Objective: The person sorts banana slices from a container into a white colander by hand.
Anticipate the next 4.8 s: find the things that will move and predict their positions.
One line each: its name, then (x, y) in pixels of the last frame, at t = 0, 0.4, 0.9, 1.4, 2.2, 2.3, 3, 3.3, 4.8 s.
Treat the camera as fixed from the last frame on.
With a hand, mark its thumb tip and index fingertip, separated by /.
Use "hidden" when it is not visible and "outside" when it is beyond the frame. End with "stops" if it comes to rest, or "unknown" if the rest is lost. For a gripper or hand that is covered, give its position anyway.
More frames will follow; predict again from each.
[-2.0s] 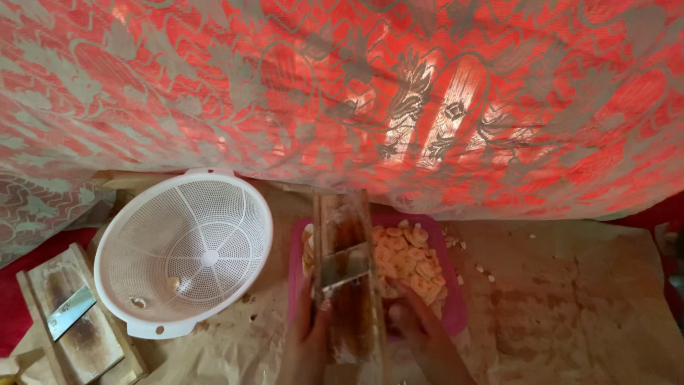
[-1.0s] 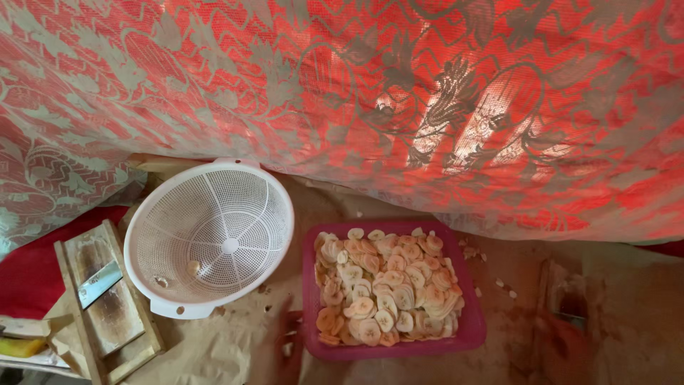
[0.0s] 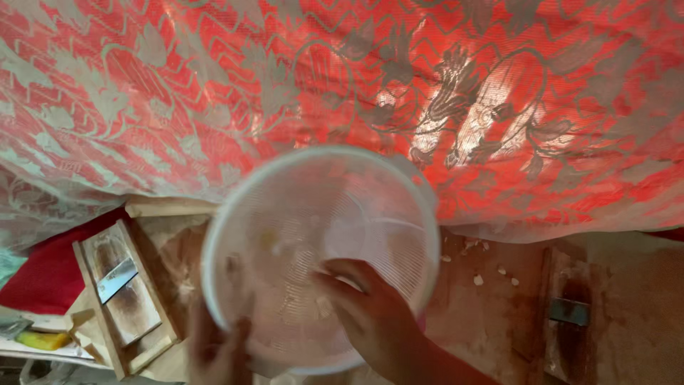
white plastic colander: (321, 260) (393, 286) (118, 251) (457, 232) (459, 300) (461, 302) (448, 292) (459, 294) (459, 294)
pink basket of banana slices: (342, 275) (311, 272) (311, 272) (311, 272) (287, 288) (282, 297) stops
handful of banana slices: hidden hidden hidden hidden hidden hidden hidden (315, 263) (374, 249)
left hand: (245, 318)/(217, 272) (311, 339)/(300, 279) (212, 332)/(167, 292) (350, 285)/(333, 234) (203, 297)/(186, 271) (242, 298)/(224, 265) (337, 303)/(342, 288) (320, 271)/(321, 248) (367, 261)/(373, 223)
right hand: (341, 311)/(323, 284) (326, 276)/(322, 257) (329, 280)/(323, 267) (521, 266)/(528, 256) (514, 288)/(516, 277) (504, 278)/(514, 265) (461, 262)/(474, 235) (410, 265)/(407, 233) (378, 270)/(376, 247)

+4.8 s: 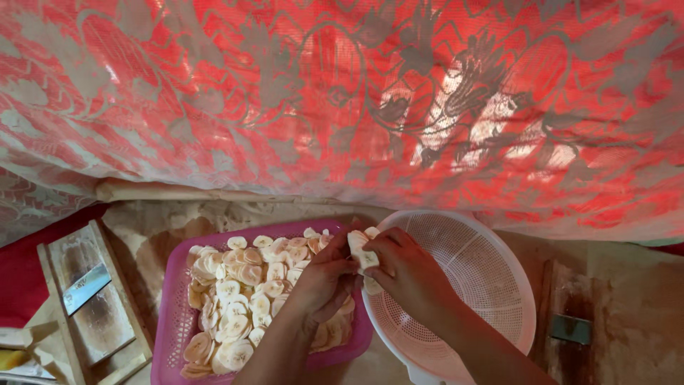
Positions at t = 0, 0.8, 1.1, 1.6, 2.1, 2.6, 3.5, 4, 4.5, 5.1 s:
handful of banana slices: (363, 251) (369, 249) (373, 250) (377, 260) (376, 257) (380, 259) (384, 268) stops
left hand: (356, 264)/(363, 224) (364, 268)/(367, 227) (369, 267)/(370, 226) (367, 266)/(374, 233) (364, 265)/(371, 233) (371, 268)/(379, 238) (375, 280)/(383, 247) (379, 279)/(386, 249) stops
right hand: (368, 273)/(365, 249) (376, 270)/(374, 251) (383, 262)/(377, 248) (419, 236)/(421, 239) (428, 276)/(428, 271) (409, 269)/(409, 255) (425, 261)/(420, 248) (398, 272)/(394, 266) (421, 253)/(419, 242) (395, 278)/(392, 269)

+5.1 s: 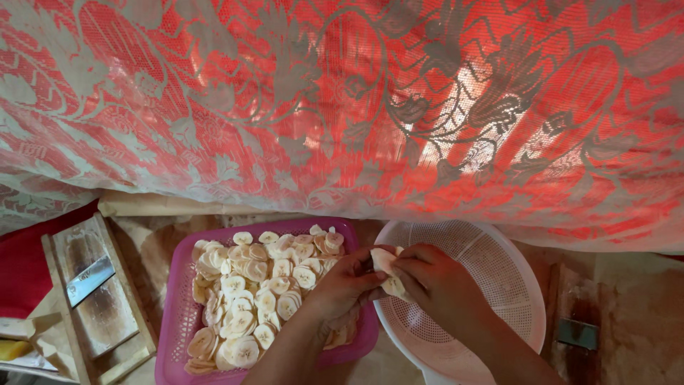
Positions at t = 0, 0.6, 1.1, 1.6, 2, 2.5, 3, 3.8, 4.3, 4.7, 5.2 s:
handful of banana slices: (388, 271) (393, 278) (395, 279) (393, 285) (392, 288) (390, 283) (385, 273) (388, 275) (380, 273) (377, 259) (361, 243)
left hand: (383, 274)/(393, 251) (385, 276)/(397, 258) (387, 273)/(396, 265) (385, 274)/(392, 259) (386, 274)/(390, 249) (376, 263)/(388, 250) (370, 256)/(381, 246) (365, 253)/(376, 244) (378, 277)/(386, 243) (377, 268)/(387, 240) (360, 245)/(374, 238)
right hand: (399, 277)/(396, 268) (404, 262)/(404, 259) (423, 255)/(422, 241) (435, 248)/(439, 238) (396, 269)/(397, 265) (436, 252)/(436, 233) (384, 289)/(385, 268) (426, 293)/(429, 288) (383, 287)/(385, 270) (386, 274)/(385, 258) (359, 255)/(359, 235)

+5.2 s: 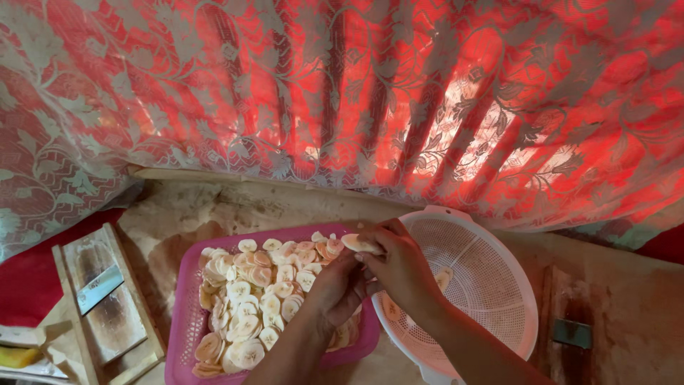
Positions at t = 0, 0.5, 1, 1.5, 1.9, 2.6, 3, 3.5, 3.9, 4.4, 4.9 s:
handful of banana slices: (362, 246) (370, 266) (366, 265) (366, 264) (368, 264) (372, 269) (369, 271) (386, 279) (377, 276) (378, 282) (378, 271)
banana slice: hidden hidden hidden hidden hidden hidden hidden hidden (468, 275) (472, 287) (477, 301)
banana slice: hidden hidden hidden hidden hidden hidden hidden hidden hidden (399, 275) (458, 327)
left hand: (361, 249)/(374, 241) (353, 245)/(377, 246) (360, 249)/(364, 244) (357, 242)/(364, 240) (363, 247)/(368, 239) (369, 254)/(373, 246) (369, 259)/(375, 252) (390, 274)/(390, 260) (384, 265)/(381, 260) (379, 261)/(387, 264) (376, 281)/(380, 246)
right hand: (361, 257)/(360, 238) (372, 247)/(369, 239) (374, 254)/(372, 239) (372, 257)/(372, 249) (382, 254)/(378, 248) (387, 256)/(381, 240) (451, 263)/(433, 250) (407, 273)/(405, 252) (470, 283)/(481, 260) (402, 276)/(396, 259) (460, 282)/(461, 276)

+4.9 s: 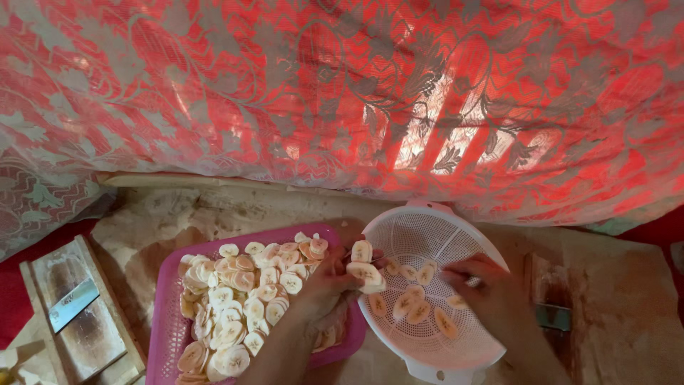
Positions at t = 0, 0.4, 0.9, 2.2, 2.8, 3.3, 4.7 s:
right hand: (446, 278)/(447, 272) (379, 283)/(377, 262) (381, 284)/(376, 263) (386, 292)/(375, 270) (380, 288)/(376, 273) (379, 291)/(378, 277) (460, 250)/(462, 250)

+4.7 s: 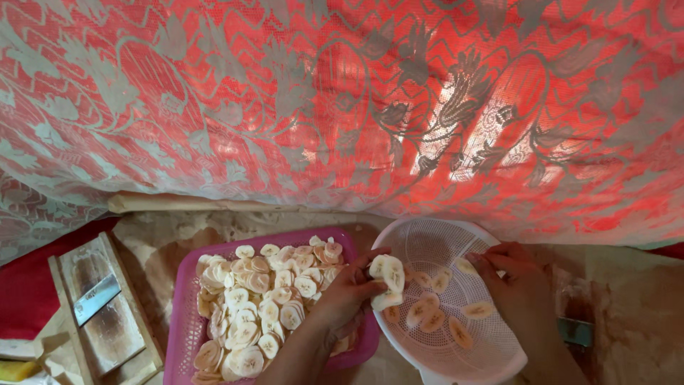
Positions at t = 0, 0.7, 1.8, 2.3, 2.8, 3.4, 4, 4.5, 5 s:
handful of banana slices: (387, 281) (389, 293) (392, 306) (390, 309) (389, 308) (389, 306) (397, 299) (388, 303) (394, 304)
left hand: (384, 287)/(389, 254) (383, 291)/(395, 262) (393, 296)/(405, 288) (388, 297)/(398, 288) (390, 291)/(397, 288) (393, 288)/(398, 286) (390, 299)/(396, 262) (385, 314)/(389, 264) (391, 308)/(393, 264)
right hand: (475, 262)/(477, 261) (468, 278)/(472, 249) (447, 271)/(443, 255) (415, 298)/(406, 291) (405, 296)/(410, 289) (463, 276)/(461, 260) (467, 284)/(472, 268) (402, 323)/(392, 309) (407, 307)/(393, 286)

